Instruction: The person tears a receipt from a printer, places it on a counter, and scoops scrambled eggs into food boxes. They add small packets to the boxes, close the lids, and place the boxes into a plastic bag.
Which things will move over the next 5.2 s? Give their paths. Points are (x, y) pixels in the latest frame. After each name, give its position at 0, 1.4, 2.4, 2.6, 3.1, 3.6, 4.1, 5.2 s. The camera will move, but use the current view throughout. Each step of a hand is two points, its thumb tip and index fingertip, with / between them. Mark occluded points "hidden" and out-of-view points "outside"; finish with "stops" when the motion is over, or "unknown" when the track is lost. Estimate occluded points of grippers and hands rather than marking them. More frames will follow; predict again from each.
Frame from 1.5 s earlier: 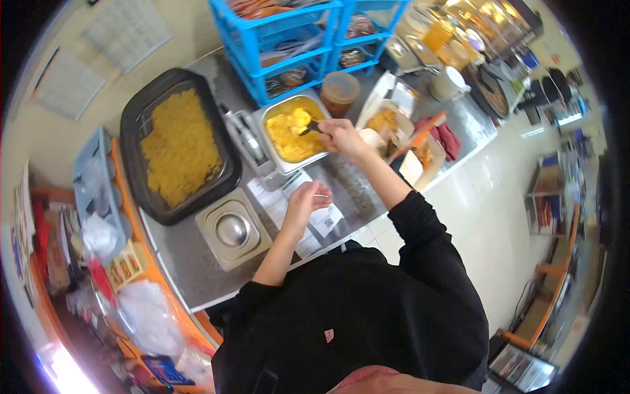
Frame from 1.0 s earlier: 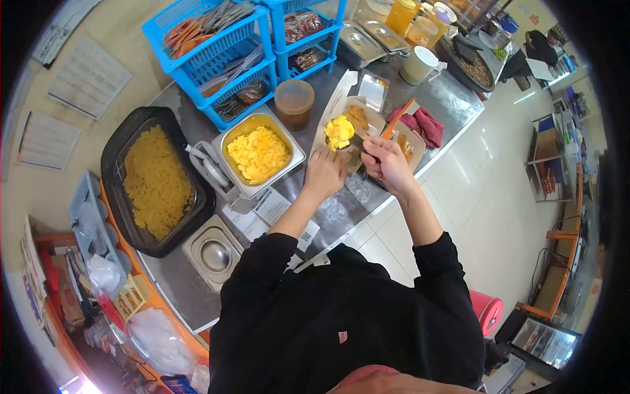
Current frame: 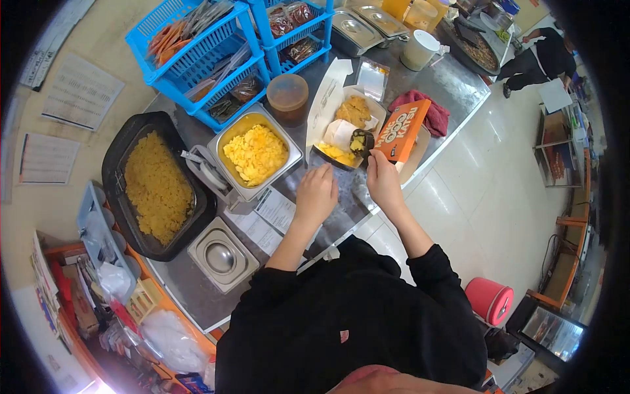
black measuring scoop: (364, 146) (254, 151) (296, 148) (402, 158) (417, 164) (410, 161) (404, 130) (408, 125)
left hand: (334, 183)/(331, 171) (252, 186)/(262, 186) (353, 211)/(350, 200) (399, 207)/(396, 184) (388, 188)/(388, 166) (381, 182)/(384, 167) (386, 169)/(380, 152) (385, 147)/(379, 153)
right hand: (370, 158)/(370, 154) (257, 147)/(258, 147) (320, 150)/(310, 148) (424, 165)/(409, 163) (423, 178)/(423, 171) (418, 188)/(419, 176) (406, 152)/(413, 143) (409, 149)/(418, 141)

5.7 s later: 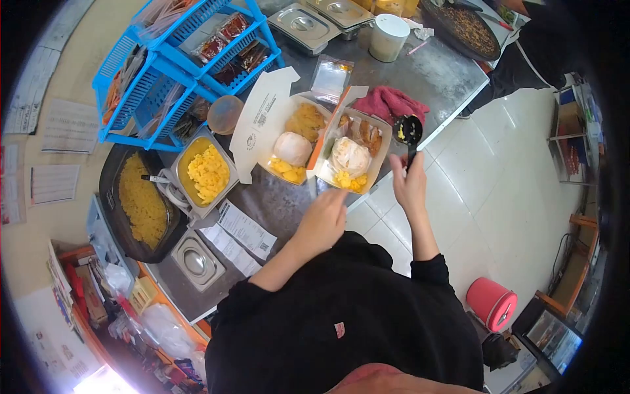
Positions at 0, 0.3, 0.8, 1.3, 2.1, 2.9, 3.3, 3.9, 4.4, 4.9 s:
black measuring scoop: (408, 135) (325, 130) (213, 169) (216, 167) (225, 173) (364, 167) (199, 177) (210, 164) stops
orange Mang Katsu food box: (351, 148) (351, 148) (351, 148) (351, 148) (351, 148) (348, 150) (345, 156) (350, 160) (344, 185) (346, 184)
left hand: (344, 210)/(342, 192) (309, 257)/(312, 241) (210, 226)/(210, 215) (207, 226)/(209, 214) (232, 239)/(238, 226) (340, 187)/(345, 194) (314, 220)/(305, 209) (347, 201)/(336, 184) (313, 197)/(301, 194) (311, 204)/(307, 200)
right hand: (395, 157)/(405, 159) (325, 171)/(323, 177) (207, 186)/(208, 182) (206, 183)/(211, 180) (217, 197)/(223, 200) (375, 191)/(371, 188) (205, 198)/(207, 187) (368, 134)/(370, 123) (359, 159)/(368, 154) (358, 154)/(366, 150)

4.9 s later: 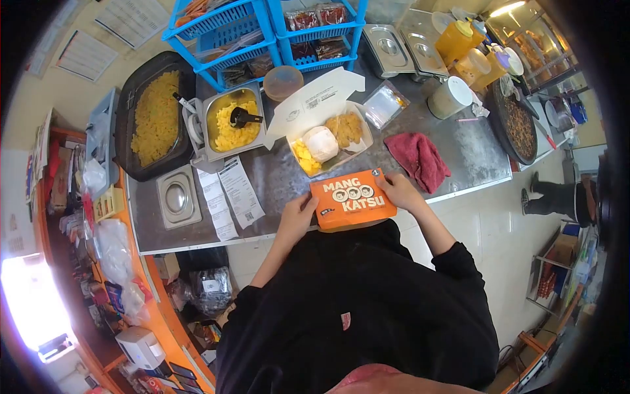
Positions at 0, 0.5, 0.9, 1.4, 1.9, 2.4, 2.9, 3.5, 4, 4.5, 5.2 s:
orange Mang Katsu food box: (325, 131) (325, 131) (325, 131) (324, 132) (329, 139) (329, 142) (331, 149) (332, 149) (333, 134) (331, 130) (331, 129)
left hand: (316, 200)/(313, 195) (340, 220)/(340, 187) (340, 224)/(350, 201) (294, 134)/(266, 106) (324, 172)/(281, 149) (320, 155)/(275, 127) (323, 165)/(299, 151) (302, 142)/(292, 144) (337, 155)/(327, 114) (339, 151)/(338, 117) (320, 156)/(332, 140)
right hand: (377, 179)/(384, 180) (368, 221)/(360, 192) (373, 218)/(358, 201) (361, 133)/(368, 115) (359, 117)/(365, 121) (385, 100)/(387, 107) (357, 152)/(369, 128) (356, 125)/(366, 124) (355, 149)/(349, 117) (355, 144)/(346, 119) (359, 149)/(342, 124)

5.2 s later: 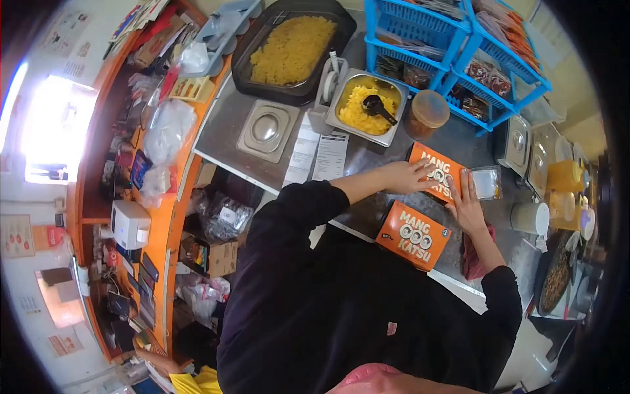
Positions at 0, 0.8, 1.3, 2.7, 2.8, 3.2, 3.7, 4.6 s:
small white sticker label: hidden hidden hidden (292, 188) (279, 223) (407, 277) (413, 269) (408, 263)
left hand: (418, 188)/(436, 184) (411, 196)/(423, 183) (301, 185)/(279, 166) (299, 176)/(291, 167) (299, 178)/(288, 164) (385, 260)/(404, 243) (403, 258)/(425, 240) (396, 257)/(427, 243)
right hand: (447, 206)/(451, 177) (447, 205)/(451, 176) (363, 191)/(368, 182) (287, 209)/(287, 206) (292, 227)/(294, 223) (405, 281)/(421, 273) (407, 275)/(418, 267) (409, 270)/(418, 268)

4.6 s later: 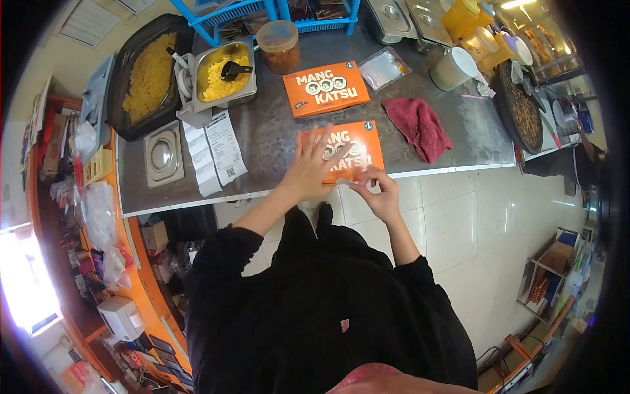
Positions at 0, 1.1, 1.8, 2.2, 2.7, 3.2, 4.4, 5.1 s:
small white sticker label: hidden hidden hidden hidden hidden hidden (190, 155) (346, 110)
left hand: (335, 184)/(352, 150) (344, 176)/(359, 154) (332, 176)/(357, 156) (335, 179)/(352, 156) (337, 182)/(349, 148) (209, 164)/(177, 161) (199, 150)/(204, 149) (290, 133)/(286, 105)
right hand: (355, 188)/(362, 180) (372, 203)/(365, 174) (349, 192)/(352, 166) (353, 176)/(359, 162) (355, 178)/(350, 165) (214, 169)/(213, 159) (197, 159)/(195, 156) (348, 117)/(351, 108)

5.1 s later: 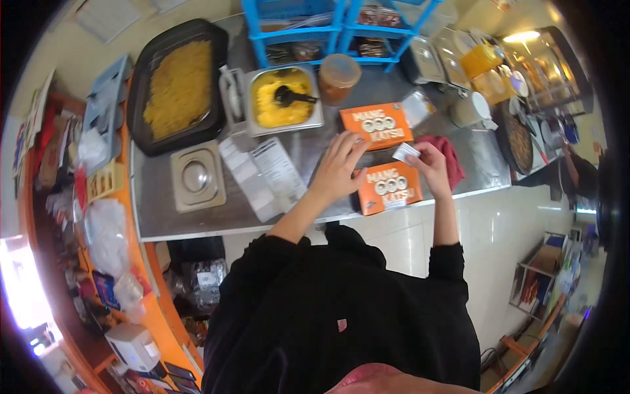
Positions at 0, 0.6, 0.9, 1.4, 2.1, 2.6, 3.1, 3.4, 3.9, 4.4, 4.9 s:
small white sticker label: (406, 153) (385, 145) (383, 141) (386, 139) (385, 141) (385, 141) (385, 141) (385, 141) (385, 141) (385, 141) hidden
clear packet of dark sauce: hidden hidden hidden hidden hidden hidden hidden (299, 47) (286, 58) (292, 49) (322, 155)
left hand: (364, 171)/(365, 146) (374, 152)/(375, 137) (375, 148)/(374, 136) (380, 141)/(373, 133) (298, 183)/(294, 175) (238, 204)/(236, 202) (240, 202)/(238, 200) (243, 201)/(240, 200) (243, 201)/(240, 199) (242, 202)/(240, 201) (293, 176)/(282, 160)
right hand: (408, 159)/(410, 151) (385, 147)/(390, 142) (388, 144)/(394, 133) (390, 134)/(406, 126) (349, 62)/(351, 54) (294, 40)/(284, 27) (332, 46)/(326, 41) (309, 59)/(304, 56) (297, 59)/(297, 60) (309, 42)/(310, 44) (326, 124)/(326, 125)

